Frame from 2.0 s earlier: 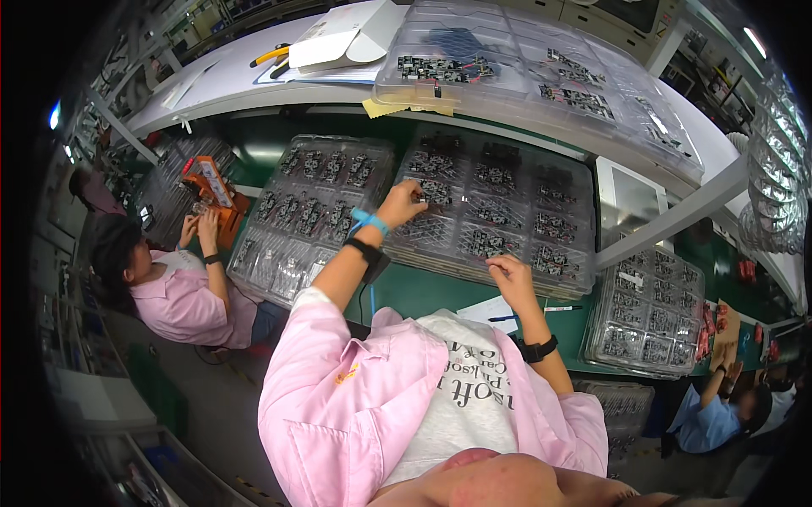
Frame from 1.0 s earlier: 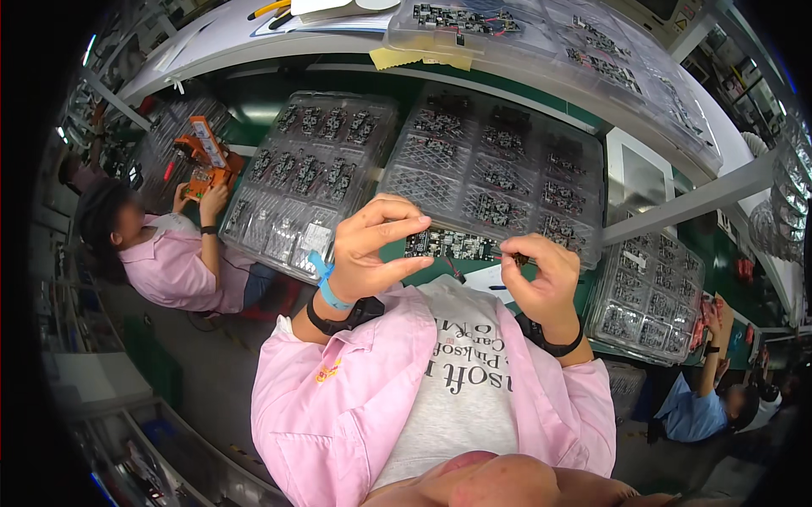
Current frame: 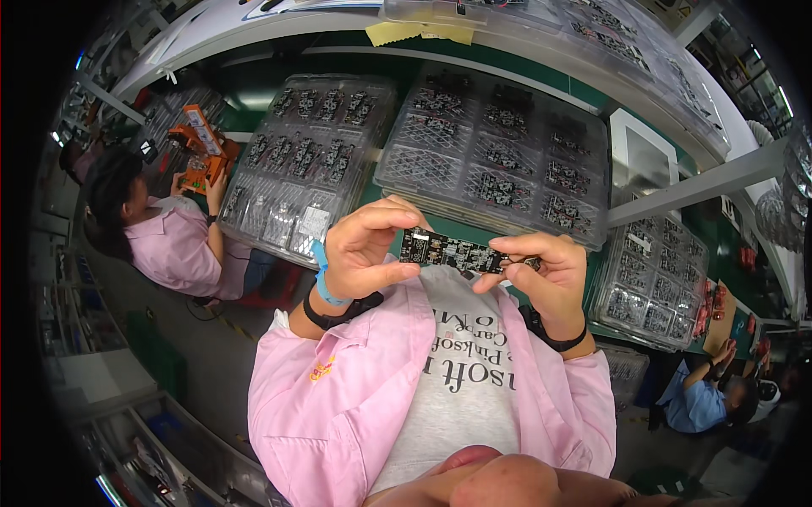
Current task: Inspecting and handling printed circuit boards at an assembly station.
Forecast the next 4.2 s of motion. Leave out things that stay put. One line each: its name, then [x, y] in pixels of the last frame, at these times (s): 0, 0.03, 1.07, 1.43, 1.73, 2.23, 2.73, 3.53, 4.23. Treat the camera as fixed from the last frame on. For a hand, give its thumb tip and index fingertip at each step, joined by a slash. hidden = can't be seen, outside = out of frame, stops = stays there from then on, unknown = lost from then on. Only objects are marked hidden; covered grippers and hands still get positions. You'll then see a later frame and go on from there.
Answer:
black circuit board with red wires: [453, 252] [452, 253] [457, 249] [459, 252] [459, 249] [461, 250] [459, 239] [462, 247] [450, 234]
left hand: [417, 272]/[416, 220] [417, 273]/[415, 222] [422, 272]/[421, 218] [425, 281]/[428, 223] [425, 275]/[428, 217] [431, 271]/[430, 216] [432, 252]/[451, 226] [418, 263]/[452, 249] [433, 220]/[443, 200]
right hand: [510, 264]/[496, 244] [509, 265]/[495, 245] [489, 267]/[473, 244] [494, 259]/[483, 235] [494, 259]/[484, 234] [491, 271]/[489, 235] [496, 255]/[481, 246] [514, 244]/[478, 240] [481, 233]/[471, 220]

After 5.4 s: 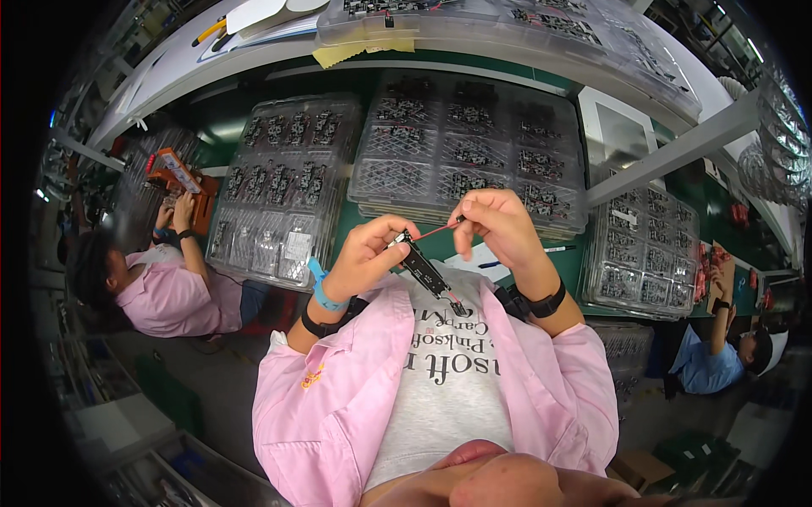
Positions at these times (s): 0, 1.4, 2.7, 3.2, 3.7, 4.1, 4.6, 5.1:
black circuit board with red wires: hidden [462, 119] [437, 226] [435, 235] [433, 240] [431, 239] [421, 235] [428, 263]
left hand: [405, 250]/[413, 234] [409, 227]/[409, 213] [408, 252]/[394, 200] [406, 267]/[385, 212] [405, 272]/[381, 216] [402, 272]/[382, 218] [401, 255]/[392, 203] [408, 268]/[412, 221]
right hand: [466, 203]/[457, 225] [471, 119]/[468, 116] [496, 232]/[480, 211] [502, 236]/[489, 222] [502, 238]/[487, 222] [500, 237]/[484, 221] [465, 243]/[455, 216] [483, 204]/[473, 206]

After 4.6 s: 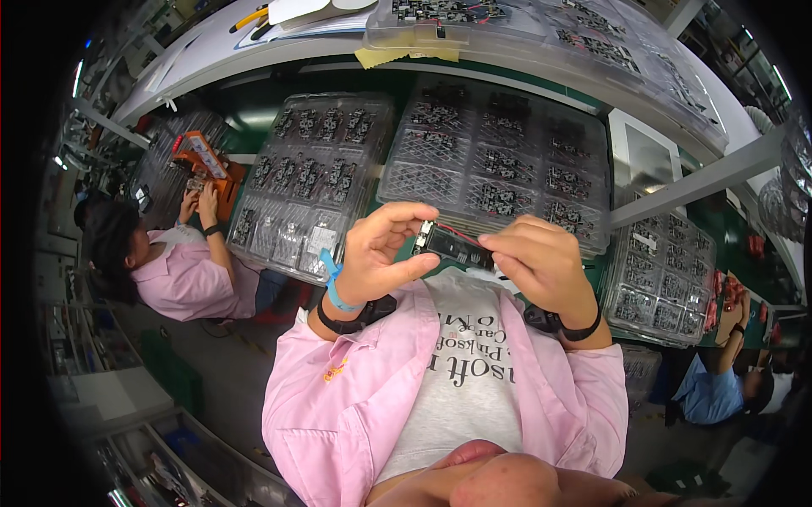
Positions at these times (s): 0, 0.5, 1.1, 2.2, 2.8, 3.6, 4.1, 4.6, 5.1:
black circuit board with red wires: [455, 246] [460, 274] [443, 234] [452, 242] [458, 248] [455, 251] [446, 237] [445, 235] [451, 233]
left hand: [434, 263]/[430, 211] [439, 276]/[447, 231] [418, 250]/[407, 206] [429, 251]/[413, 214] [423, 278]/[422, 222] [423, 285]/[415, 228] [432, 243]/[432, 222] [432, 239]/[433, 220] [431, 249]/[435, 212]
right hand: [497, 258]/[491, 231] [519, 222]/[509, 223] [507, 232]/[487, 219] [500, 245]/[491, 233] [510, 259]/[507, 237] [502, 258]/[501, 238] [490, 252]/[485, 237] [487, 249]/[483, 232] [493, 242]/[492, 223]

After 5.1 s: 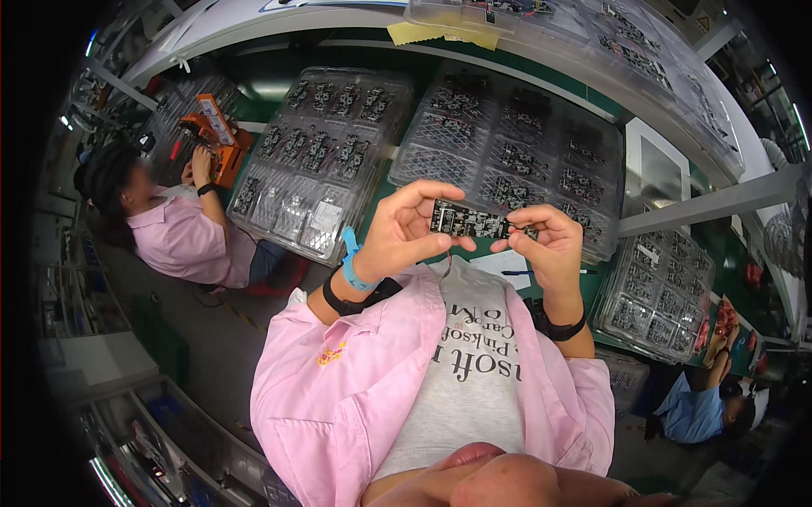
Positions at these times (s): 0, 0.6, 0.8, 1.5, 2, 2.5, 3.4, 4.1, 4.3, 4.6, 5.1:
black circuit board with red wires: hidden hidden hidden hidden hidden [582, 147] [477, 232] [474, 240] [475, 240] [474, 239] [483, 235]
left hand: [451, 235]/[458, 199] [451, 252]/[464, 212] [463, 242]/[475, 207] [436, 201]/[436, 201] [448, 199]/[447, 198] [439, 201]/[438, 196] [440, 254]/[443, 199] [434, 260]/[438, 201] unknown
right hand: [512, 236]/[513, 217] [516, 247]/[518, 228] [513, 238]/[512, 220] [599, 141]/[603, 135] [595, 148]/[597, 141] [586, 154]/[586, 149] [538, 248]/[532, 230] [541, 257]/[536, 235] [540, 257]/[534, 236] [541, 257]/[532, 236] [530, 245]/[533, 237]

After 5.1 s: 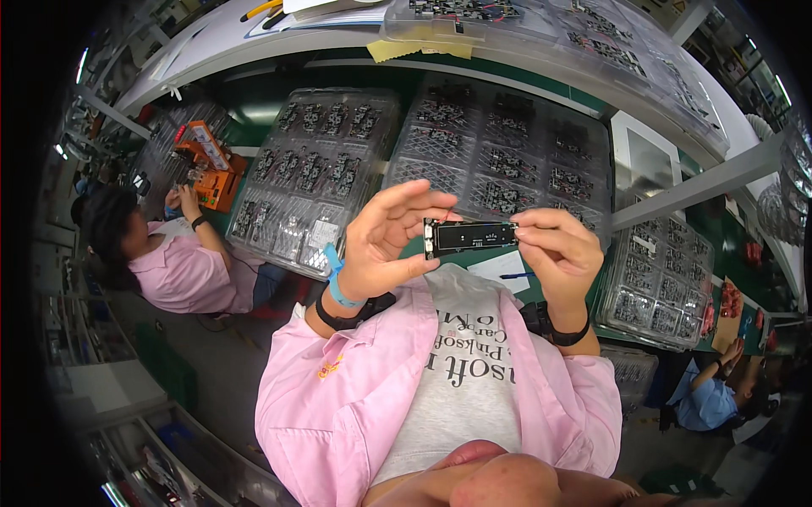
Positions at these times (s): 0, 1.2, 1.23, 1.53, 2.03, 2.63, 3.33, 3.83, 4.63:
black circuit board with red wires: [471, 236] [467, 260] [467, 260] [470, 266] [466, 260] [571, 150] hidden hidden hidden
black circuit board with red wires: hidden hidden hidden hidden hidden hidden [505, 131] [491, 177] [472, 227]
left hand: [439, 254]/[428, 182] [440, 265]/[454, 221] [441, 264]/[455, 222] [449, 268]/[462, 231] [443, 263]/[458, 229] [442, 236]/[448, 209] [443, 220]/[448, 200] [462, 189]/[466, 167] [426, 229]/[436, 210]
right hand: [518, 241]/[520, 233] [505, 251]/[491, 234] [505, 253]/[490, 237] [524, 227]/[511, 222] [497, 237]/[487, 225] [577, 161]/[573, 153] [516, 119]/[518, 113] [505, 178]/[500, 165] [523, 228]/[508, 218]

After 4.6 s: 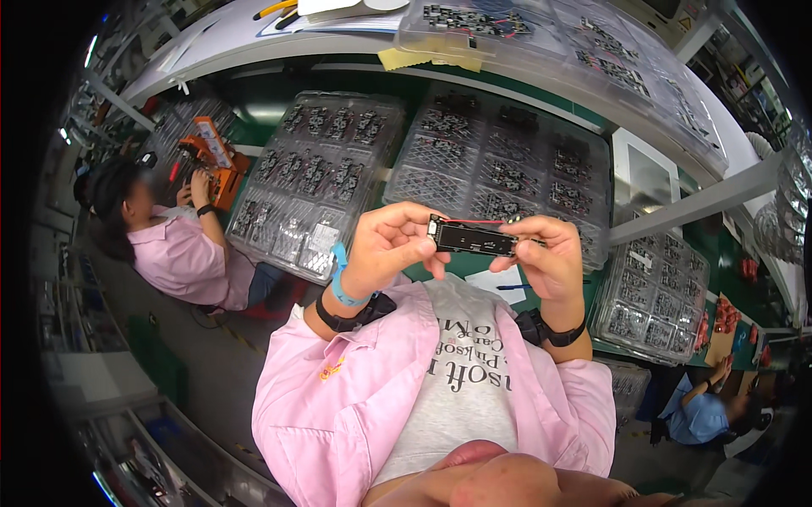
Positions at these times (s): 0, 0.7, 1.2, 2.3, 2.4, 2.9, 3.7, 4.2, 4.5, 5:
black circuit board with red wires: [473, 238] [475, 245] [478, 242] [459, 221] [458, 222] [446, 236] [461, 257] stops
left hand: [429, 239]/[439, 221] [431, 263]/[443, 221] [439, 268]/[444, 214] [432, 255]/[433, 205] [431, 253]/[433, 204] [421, 264]/[419, 214] [422, 286]/[423, 229] [418, 280]/[420, 225] [415, 277]/[416, 220] [413, 276]/[418, 217]
right hand: [523, 240]/[509, 230] [521, 263]/[516, 248] [517, 253]/[518, 249] [505, 233]/[503, 225] [504, 232]/[502, 225] [492, 247]/[490, 237] [504, 266]/[507, 254] [502, 268]/[512, 247] stops

